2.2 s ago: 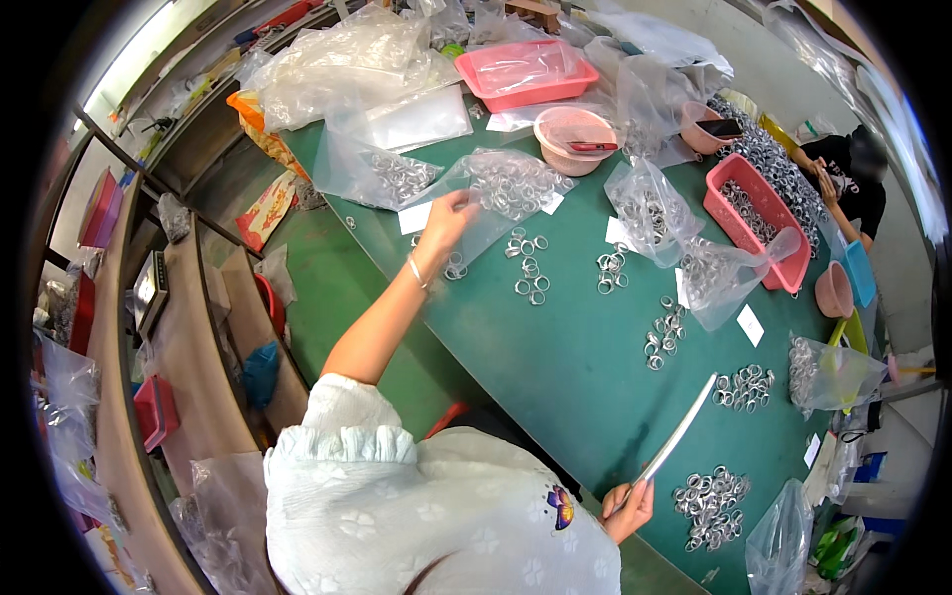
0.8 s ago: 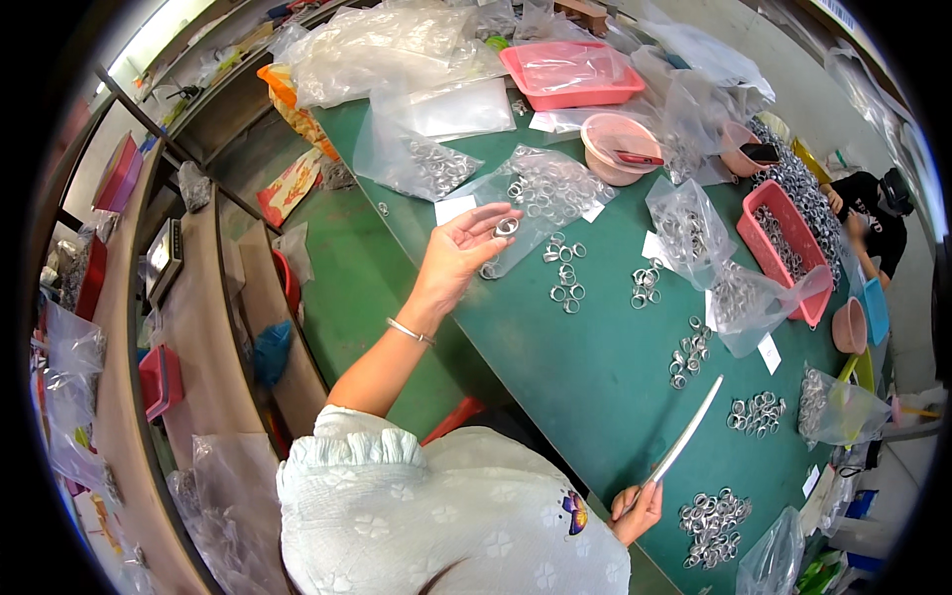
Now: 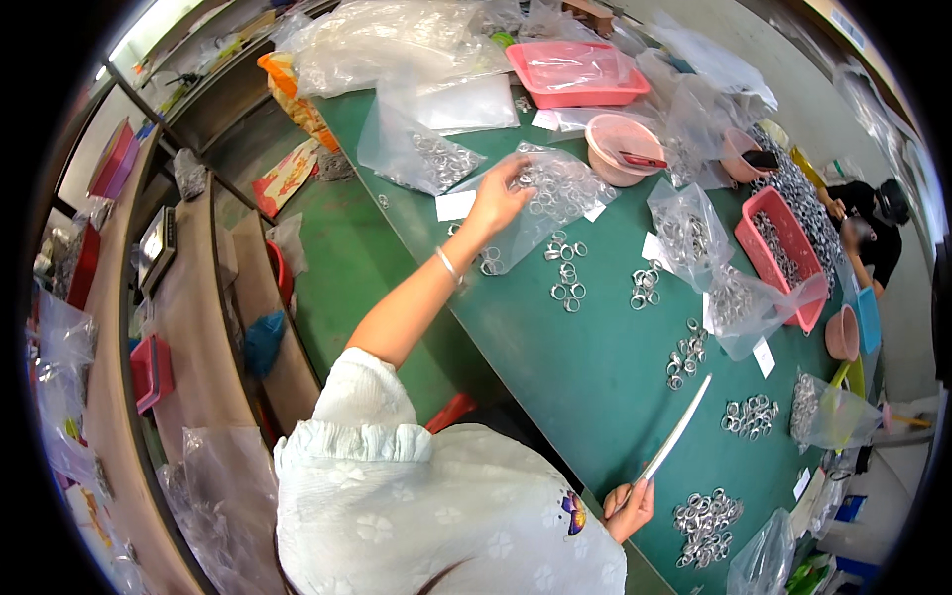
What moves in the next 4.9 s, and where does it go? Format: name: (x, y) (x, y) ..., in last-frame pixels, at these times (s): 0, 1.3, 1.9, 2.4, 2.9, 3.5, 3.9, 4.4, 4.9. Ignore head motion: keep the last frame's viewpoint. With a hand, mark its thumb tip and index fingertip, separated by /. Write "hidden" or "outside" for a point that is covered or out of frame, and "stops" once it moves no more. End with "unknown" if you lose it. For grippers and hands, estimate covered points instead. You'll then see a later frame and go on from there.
metal ring sizing stick: (671, 440) (685, 544) (670, 520) (666, 521) (668, 517) (665, 513) (670, 506) (646, 467) (646, 477)
silver ring: hidden (694, 492) (712, 459) (695, 500) (701, 521) (699, 522) (696, 505) (643, 352) (625, 335)
left hand: (529, 188)/(531, 166) (684, 497)/(698, 492) (702, 467)/(718, 454) (688, 502)/(700, 497) (694, 531)/(702, 521) (684, 540)/(700, 519) (687, 509)/(697, 504) (646, 364)/(651, 350) (623, 345)/(629, 327)
right hand: (645, 480)/(643, 465) (648, 570)/(656, 564) (638, 566)/(651, 555) (644, 569)/(666, 556) (646, 568)/(675, 558) (642, 568)/(675, 556) (645, 554)/(674, 544) (640, 515)/(661, 499) (632, 521)/(651, 510)

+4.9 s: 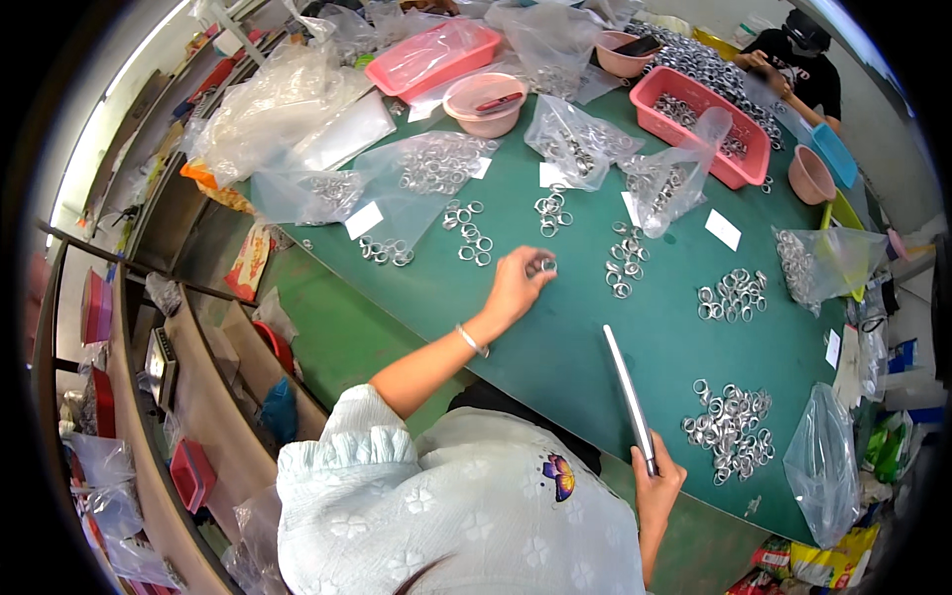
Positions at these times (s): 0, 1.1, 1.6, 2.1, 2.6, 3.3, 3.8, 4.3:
metal ring sizing stick: (632, 399) (733, 456) (675, 442) (664, 446) (646, 442) (656, 431) (648, 436) (645, 418)
silver ring: (547, 266) (605, 262) stops
silver ring: (701, 387) (701, 387) (687, 363) (675, 443) (664, 457) (674, 438) (663, 444) (655, 423)
left hand: (551, 276)/(550, 257) (692, 390)/(712, 380) (681, 358)/(689, 358) (662, 443)/(677, 428) (646, 475)/(677, 450) (664, 450)/(674, 431) (653, 463)/(662, 442) (646, 432)/(660, 423)
right hand: (636, 450)/(652, 431) (696, 500)/(708, 491) (659, 497)/(682, 481) (654, 505)/(681, 487) (642, 505)/(674, 483) (647, 501)/(680, 478) (643, 501)/(675, 478) (638, 484)/(666, 461)

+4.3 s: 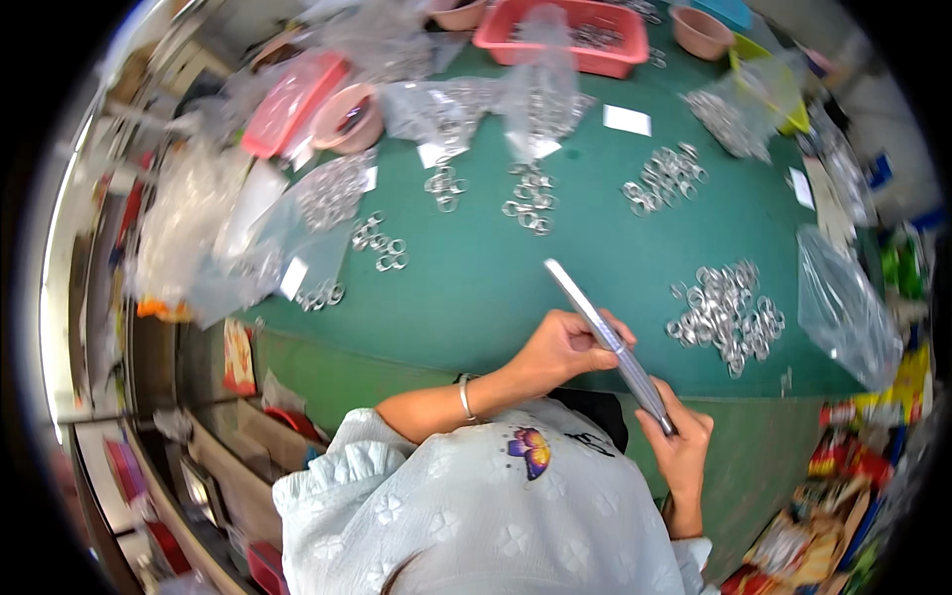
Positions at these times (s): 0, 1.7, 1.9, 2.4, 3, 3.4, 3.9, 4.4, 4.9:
metal ring sizing stick: (614, 344) (716, 346) (673, 352) (644, 350) (631, 355) (628, 357) stops
silver ring: hidden (660, 263) (637, 262) (653, 358) (645, 364) (642, 364) (640, 367) (637, 368) (630, 358)
left hand: (614, 360)/(626, 344) (664, 275)/(667, 262) (633, 262)/(644, 252) (646, 368)/(662, 351) (640, 382)/(653, 355) (640, 386)/(649, 357) (638, 397)/(647, 357) (631, 394)/(646, 360) (627, 381)/(641, 352)
right hand: (638, 414)/(656, 379) (705, 410)/(714, 393) (680, 415)/(692, 391) (665, 421)/(685, 388) (652, 429)/(674, 392) (651, 428)/(675, 392) (650, 429)/(671, 393) stops

